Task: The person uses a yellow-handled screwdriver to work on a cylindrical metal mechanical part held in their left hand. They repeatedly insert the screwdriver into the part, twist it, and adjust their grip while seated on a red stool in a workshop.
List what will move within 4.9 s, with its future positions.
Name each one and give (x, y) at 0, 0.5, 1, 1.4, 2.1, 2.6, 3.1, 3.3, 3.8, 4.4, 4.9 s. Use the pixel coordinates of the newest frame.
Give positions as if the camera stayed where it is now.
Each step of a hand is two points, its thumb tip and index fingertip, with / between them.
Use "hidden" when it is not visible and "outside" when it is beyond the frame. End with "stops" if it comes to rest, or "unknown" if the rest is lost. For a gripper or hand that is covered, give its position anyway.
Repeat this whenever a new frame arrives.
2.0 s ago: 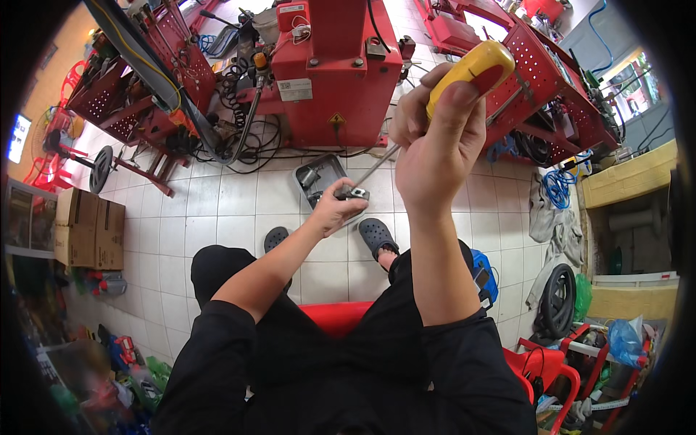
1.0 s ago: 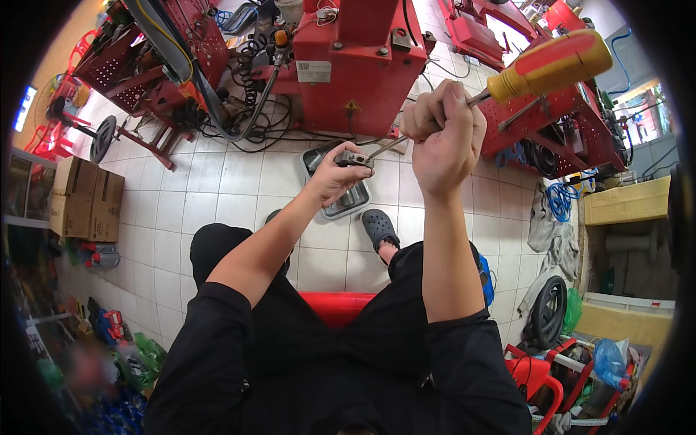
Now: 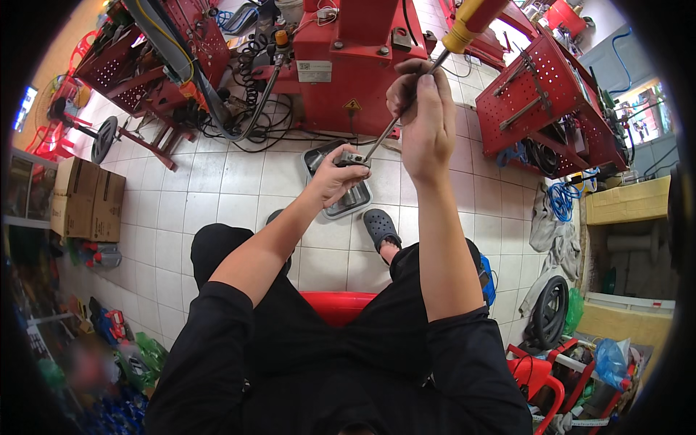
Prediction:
long screwdriver with yellow and red handle: (460, 35) (447, 25) (467, 37) (435, 27) (448, 17) (438, 16) (418, 23) (450, 46) (474, 91) (489, 89) (542, 91)
round metal gear housing cover: (351, 162) (351, 160) (354, 164) (356, 164) (357, 160) (357, 162) (356, 166) (359, 176) (365, 190) (369, 190) (371, 183)
left hand: (364, 170)/(357, 155) (361, 167)/(355, 154) (363, 170)/(356, 155) (365, 172)/(358, 156) (366, 168)/(359, 153) (366, 169)/(360, 154) (364, 173)/(358, 160) (367, 184)/(361, 169) (371, 203)/(369, 186) (375, 200)/(372, 184) (378, 197)/(376, 181)
right hand: (428, 74)/(399, 65) (406, 79)/(394, 62) (408, 79)/(399, 71) (399, 81)/(390, 83) (410, 75)/(398, 74) (404, 75)/(396, 74) (395, 84)/(408, 69) (425, 69)/(447, 44) (467, 102)/(462, 62) (454, 89)/(463, 63) (530, 85)/(506, 58)

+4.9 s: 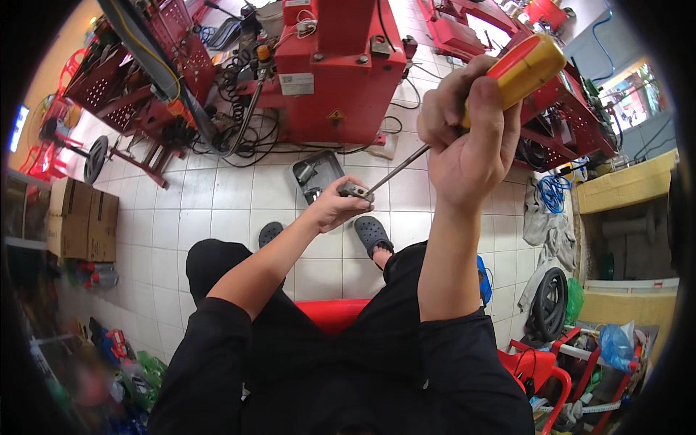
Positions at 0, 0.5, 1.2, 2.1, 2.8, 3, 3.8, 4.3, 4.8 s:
long screwdriver with yellow and red handle: (506, 85) (503, 96) (523, 131) (486, 100) (474, 96) (450, 100) (362, 147) (382, 143) (379, 143)
round metal gear housing cover: (356, 191) (351, 185) (354, 186) (353, 191) (354, 195) (343, 198) (344, 151) (359, 146) (357, 143)
left hand: (364, 205)/(360, 189) (361, 197)/(356, 183) (364, 198)/(358, 181) (362, 204)/(358, 188) (364, 207)/(362, 193) (352, 190)/(349, 186) (305, 147)/(317, 161) (313, 181)/(299, 173) (311, 180)/(297, 173)
right hand: (492, 81)/(468, 58) (474, 79)/(470, 71) (549, 112)/(512, 104) (483, 87)/(452, 94) (465, 79)/(446, 89) (412, 83)/(409, 93) (348, 151)/(355, 148) (363, 143)/(368, 150) (361, 139)/(364, 145)

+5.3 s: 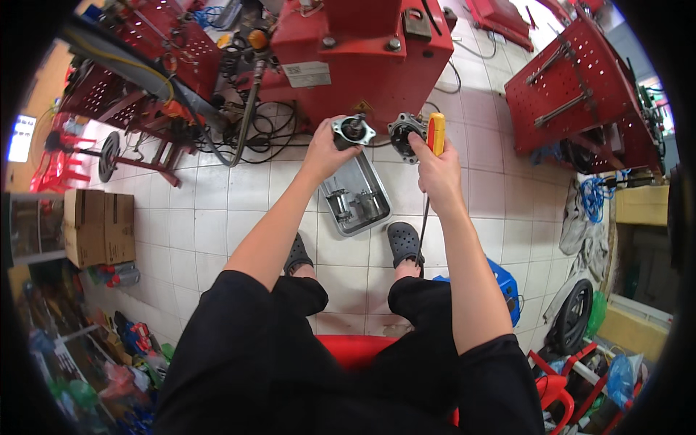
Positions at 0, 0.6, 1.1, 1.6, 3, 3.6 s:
long screwdriver with yellow and red handle: (436, 144) (380, 171) (392, 173) (379, 185) (379, 173) (394, 177)
round metal gear housing cover: (408, 137) (351, 157) (361, 150) (337, 167) (355, 176) (352, 176)
cylindrical metal motor body: (348, 134) (333, 188) (335, 178) (329, 180) (337, 187) (334, 184)
left hand: (358, 148)/(347, 118) (345, 209)/(324, 174) (344, 200)/(329, 162) (345, 196)/(331, 163) (344, 204)/(334, 168) (350, 205)/(334, 166)
right hand: (412, 135)/(414, 136) (354, 172)/(362, 160) (364, 171)/(368, 152) (348, 184)/(351, 160) (349, 178)/(362, 174) (355, 193)/(363, 145)

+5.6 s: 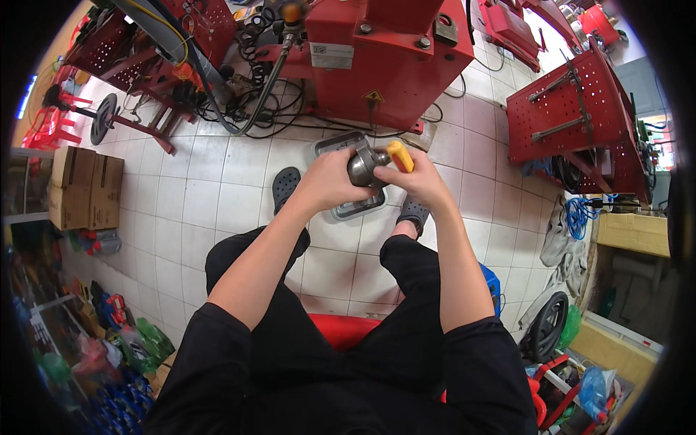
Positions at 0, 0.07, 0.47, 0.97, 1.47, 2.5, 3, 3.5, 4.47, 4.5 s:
long screwdriver with yellow and red handle: (402, 161) (401, 162) (392, 162) (391, 164) (390, 163) (390, 163) (394, 155) (351, 163) (366, 116) (376, 108)
round metal gear housing cover: (371, 159) (369, 161) (364, 164) (364, 164) (363, 162) (362, 160) (319, 120) (268, 130) (336, 130) (339, 132)
cylindrical metal motor body: (358, 169) (356, 171) (351, 172) (351, 172) (350, 170) (351, 170) (321, 148) (279, 151) (326, 150) (328, 153)
left hand: (371, 190)/(360, 164) (369, 194)/(356, 169) (356, 191)/(344, 168) (355, 196)/(346, 171) (359, 194)/(348, 172) (361, 193)/(350, 170) (337, 135)/(326, 130) (289, 136)/(284, 135) (353, 150)/(336, 129) (356, 151)/(337, 126)
right hand: (374, 168)/(376, 156) (374, 175)/(377, 164) (367, 172)/(370, 168) (367, 180)/(365, 161) (365, 172)/(369, 168) (366, 174)/(372, 168) (383, 159)/(386, 158) (350, 159)/(348, 154) (356, 123)/(357, 117) (360, 118)/(361, 112)

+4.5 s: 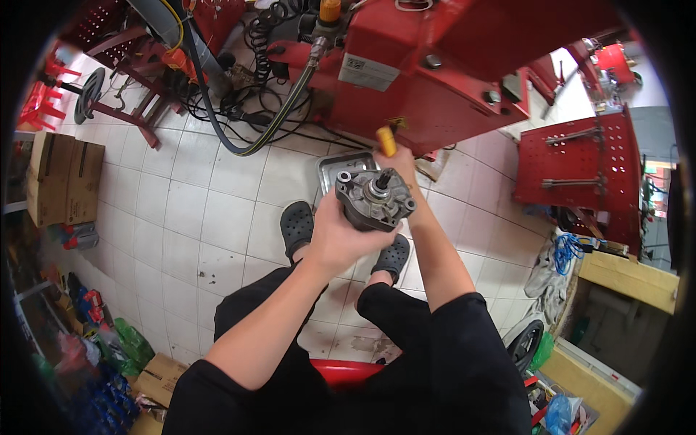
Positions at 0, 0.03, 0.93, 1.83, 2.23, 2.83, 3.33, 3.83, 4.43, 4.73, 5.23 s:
long screwdriver with yellow and red handle: (388, 146) (405, 143) (467, 258) (438, 268) (467, 251) (423, 239) (450, 230) (421, 236) (414, 234) (415, 232) (459, 276)
round metal gear housing cover: (376, 194) (380, 198) (412, 256) (403, 254) (393, 213) (385, 201) (375, 198) (381, 204) (381, 204) (380, 205) (366, 195)
cylindrical metal motor body: (361, 217) (364, 223) (401, 260) (396, 258) (387, 245) (384, 234) (380, 227) (385, 237) (383, 238) (382, 236) (373, 227)
left hand: (397, 227)/(374, 189) (400, 229)/(377, 187) (409, 273)/(423, 238) (407, 272)/(422, 238) (402, 225)/(393, 206) (356, 198)/(395, 207) (346, 202)/(389, 210) (361, 201)/(376, 210) (365, 203)/(357, 209) (362, 206)/(371, 209) (341, 197)/(382, 206)
right hand: (376, 153)/(378, 145) (385, 152)/(386, 144) (438, 263)/(435, 252) (426, 269)/(435, 254) (443, 249)/(444, 235) (397, 239)/(404, 226) (415, 227)/(417, 220) (397, 236)/(400, 228) (394, 233)/(404, 223) (390, 231)/(396, 223) (422, 275)/(438, 252)

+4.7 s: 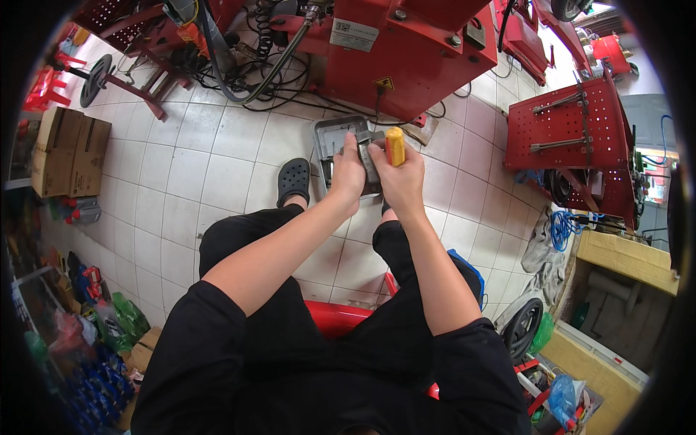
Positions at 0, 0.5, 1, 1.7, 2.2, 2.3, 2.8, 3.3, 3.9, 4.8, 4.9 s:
long screwdriver with yellow and red handle: (396, 152) (432, 163) (388, 256) (393, 265) (389, 259) (401, 255) (394, 218) (390, 200) (367, 250) (369, 257) (366, 257)
round metal gear housing cover: (365, 138) (353, 128) (325, 104) (334, 106) (334, 108) (336, 109) (318, 116) (280, 108) (304, 104) (314, 93) (313, 92)
cylindrical metal motor body: (369, 167) (359, 157) (336, 130) (343, 132) (342, 134) (343, 135) (329, 135) (292, 125) (311, 126) (320, 121) (315, 121)
left hand: (348, 134)/(359, 147) (330, 129)/(367, 139) (301, 103)/(340, 112) (312, 96)/(345, 116) (315, 98)/(345, 119) (316, 99)/(346, 120) (297, 102)/(330, 116) (261, 99)/(284, 108) (290, 91)/(309, 112) (290, 91)/(316, 105) (289, 91)/(310, 104)
right hand: (373, 149)/(379, 146) (397, 161)/(409, 140) (361, 250)/(369, 244) (355, 265)/(373, 255) (353, 262)/(377, 248) (356, 258)/(405, 260) (386, 247)/(406, 220) (389, 236)/(385, 211) (337, 194)/(333, 206) (346, 182)/(345, 194) (345, 182)/(343, 195)

